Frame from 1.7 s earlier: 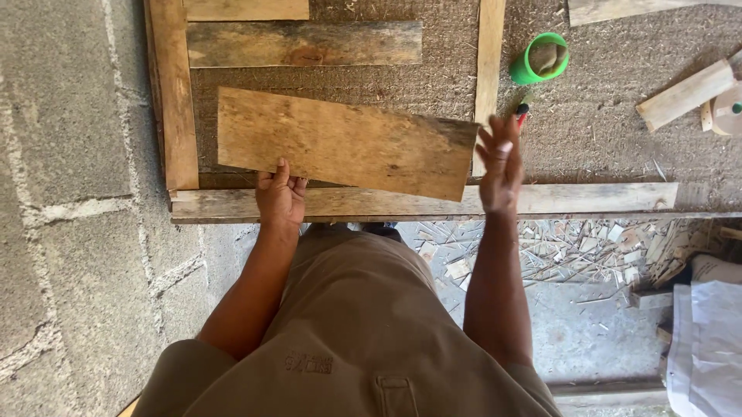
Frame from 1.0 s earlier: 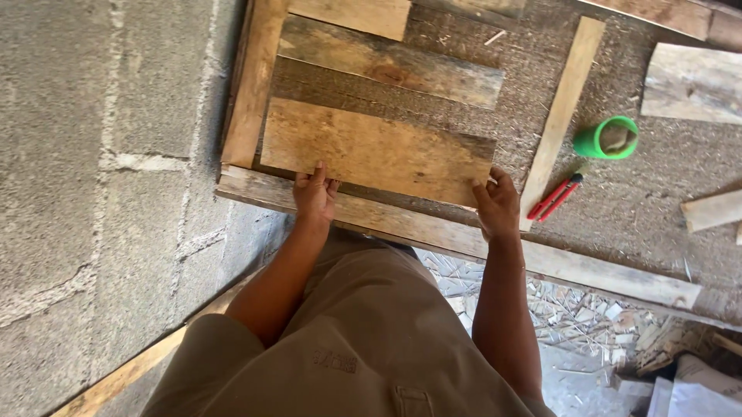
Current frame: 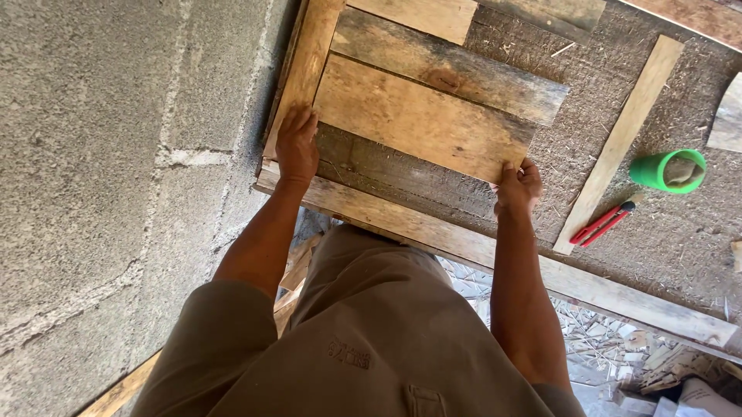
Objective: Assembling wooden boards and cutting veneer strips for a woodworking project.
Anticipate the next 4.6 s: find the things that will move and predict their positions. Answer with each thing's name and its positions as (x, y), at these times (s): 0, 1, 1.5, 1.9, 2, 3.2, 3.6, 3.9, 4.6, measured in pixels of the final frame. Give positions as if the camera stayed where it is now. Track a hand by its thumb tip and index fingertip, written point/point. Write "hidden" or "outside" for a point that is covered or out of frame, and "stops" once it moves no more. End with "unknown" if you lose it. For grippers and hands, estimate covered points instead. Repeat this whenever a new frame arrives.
wide tan veneer board: (423, 120) (418, 110) (416, 111) stops
right hand: (509, 161)/(514, 155) (502, 155)/(520, 150) (501, 154)/(517, 150) (498, 155)/(513, 152) (498, 155)/(513, 152) (495, 156)/(511, 151) stops

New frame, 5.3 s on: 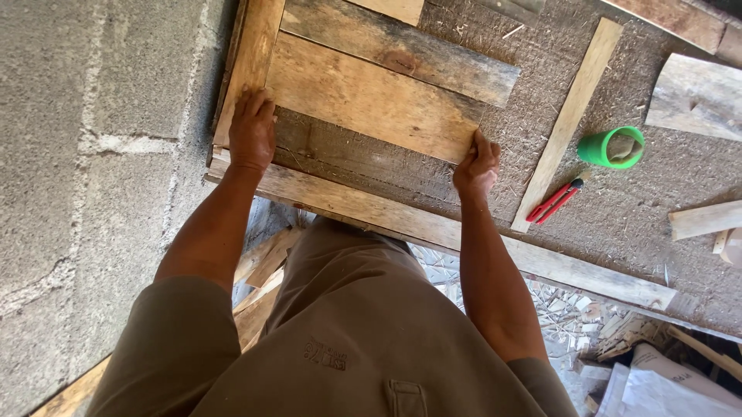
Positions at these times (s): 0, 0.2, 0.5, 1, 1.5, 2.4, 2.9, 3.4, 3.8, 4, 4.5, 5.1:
roll of brown paper tape: (733, 247) (733, 247) (733, 247) (733, 247) (733, 247) (733, 247) (741, 250) (720, 257) outside (739, 253) (521, 209) (442, 200)
short pale veneer offcut: (707, 220) (707, 220) (707, 220) (707, 220) (707, 220) (707, 220) (707, 220) (702, 230) (705, 249) stops
left hand: (273, 117)/(271, 101) (274, 118)/(266, 95) (337, 176)/(317, 146) (375, 209)/(360, 185) (369, 211)/(361, 193) (403, 202)/(381, 189) (433, 229)/(418, 207) (430, 235)/(421, 210) (438, 224)/(432, 197) (461, 219)/(455, 188) (501, 217)/(494, 214) (431, 204)/(428, 203)
right hand: (478, 145)/(476, 130) (480, 150)/(489, 130) (491, 182)/(508, 167) (481, 245)/(486, 238) (467, 241)/(468, 237) (630, 256)/(636, 254) (691, 252)/outside (687, 255)/(733, 259) (724, 271)/outside (704, 251)/(724, 250) (500, 240)/(523, 222) (502, 201)/(540, 185)

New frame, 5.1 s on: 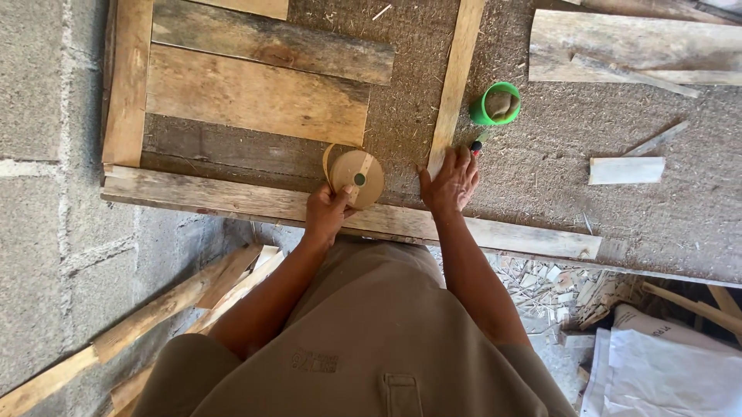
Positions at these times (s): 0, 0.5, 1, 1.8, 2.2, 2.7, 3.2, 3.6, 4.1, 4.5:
roll of brown paper tape: (357, 180) (363, 181) (382, 178) (385, 179) (388, 175) (410, 158) (408, 152) (407, 146) (416, 163) (416, 163)
red utility knife: (473, 152) (472, 154) (472, 152) (474, 159) (473, 162) (523, 173) (571, 178) (569, 173) (554, 183) (555, 184)
long narrow wood strip: (457, 81) (443, 86) (421, 87) (432, 88) (438, 79) (537, 75) (575, 89) (568, 94) (562, 113) (562, 113)
left hand: (349, 186)/(350, 187) (354, 189)/(355, 187) (375, 184)/(374, 186) (377, 184)/(377, 185) (379, 178)/(374, 176) (397, 149)/(393, 152) (388, 133)/(383, 149) (442, 146)/(434, 146) (457, 185)/(442, 194) (424, 191)/(420, 193)
right hand: (421, 171)/(451, 148) (435, 173)/(454, 160) (441, 172)/(453, 160) (442, 181)/(469, 167) (447, 181)/(470, 169) (495, 181)/(523, 175) (539, 183)/(569, 178) (541, 180)/(566, 176) (554, 181)/(570, 182) (552, 182)/(565, 182)

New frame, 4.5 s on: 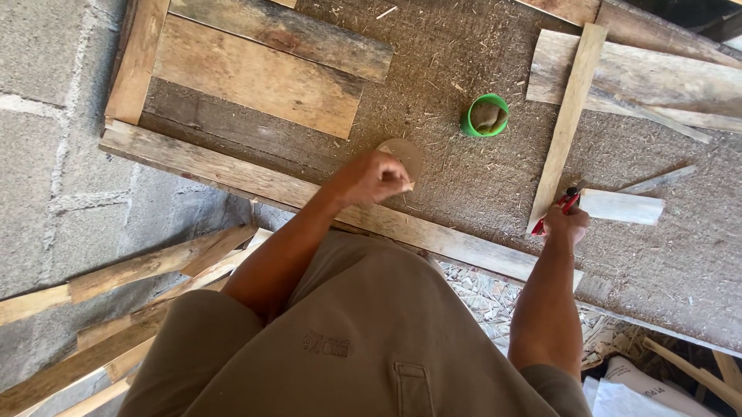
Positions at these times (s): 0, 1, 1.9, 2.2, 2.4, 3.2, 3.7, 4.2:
roll of brown paper tape: (400, 159) (382, 163) (506, 197) (528, 205) (537, 209) (544, 206) (558, 210) (558, 210)
red utility knife: (558, 210) (387, 142) (534, 191) (542, 179) (534, 182) (541, 193) (505, 186) (507, 206)
left hand: (405, 186)/(402, 188) (359, 216)/(362, 209) (371, 180)/(374, 157) (390, 186)/(387, 169) (389, 186)/(387, 176) (463, 191)/(460, 178) (473, 196)/(476, 191) (434, 203)/(429, 200)
right hand: (554, 207)/(568, 210) (386, 163)/(392, 134) (506, 196)/(517, 193) (525, 199)/(546, 183) (532, 198)/(541, 179) (535, 201)/(533, 194) (493, 193)/(493, 181) (490, 212)/(490, 209)

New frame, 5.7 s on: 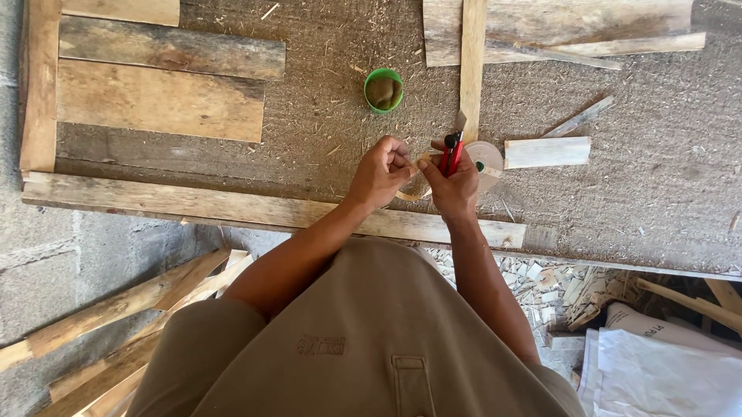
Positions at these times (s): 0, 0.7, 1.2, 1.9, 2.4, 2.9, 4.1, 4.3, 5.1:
red utility knife: (453, 153) (440, 178) (431, 175) (429, 177) (454, 184) (439, 177) (441, 179) (447, 180) (433, 173)
left hand: (416, 167)/(405, 150) (405, 167)/(411, 156) (409, 167)/(416, 153) (415, 168)/(423, 150) (415, 160)/(418, 153) (414, 166)/(419, 151) (413, 158)/(410, 155) (412, 156)/(413, 149) (410, 164)/(414, 152)
right hand: (422, 162)/(433, 144) (451, 180)/(446, 174) (442, 183)/(439, 172) (448, 193)/(438, 177) (463, 195)/(461, 186) (451, 185)/(448, 175) (455, 194)/(451, 182) (457, 193)/(455, 187) (446, 184)/(442, 175)

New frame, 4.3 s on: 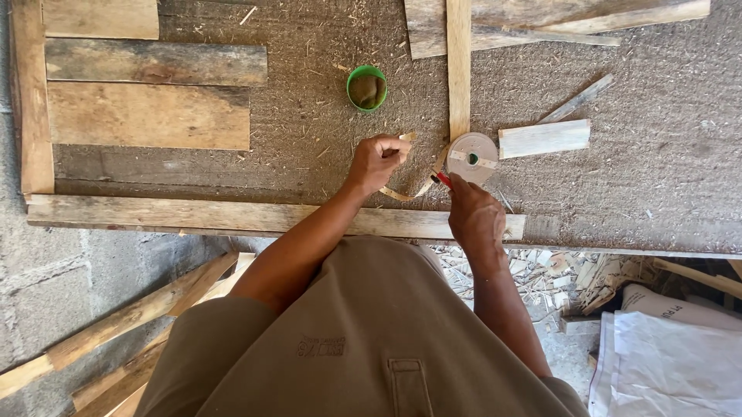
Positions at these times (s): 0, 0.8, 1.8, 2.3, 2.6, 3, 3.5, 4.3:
red utility knife: (443, 178) (428, 173) (433, 174) (434, 176) (431, 176) (427, 175) (425, 174) (439, 177)
right hand: (454, 192)/(452, 185) (441, 183)/(437, 173) (447, 188)/(443, 177) (447, 187)/(445, 177) (444, 188)/(440, 174) (441, 186)/(436, 174) (446, 185)/(434, 174) (451, 189)/(449, 179)

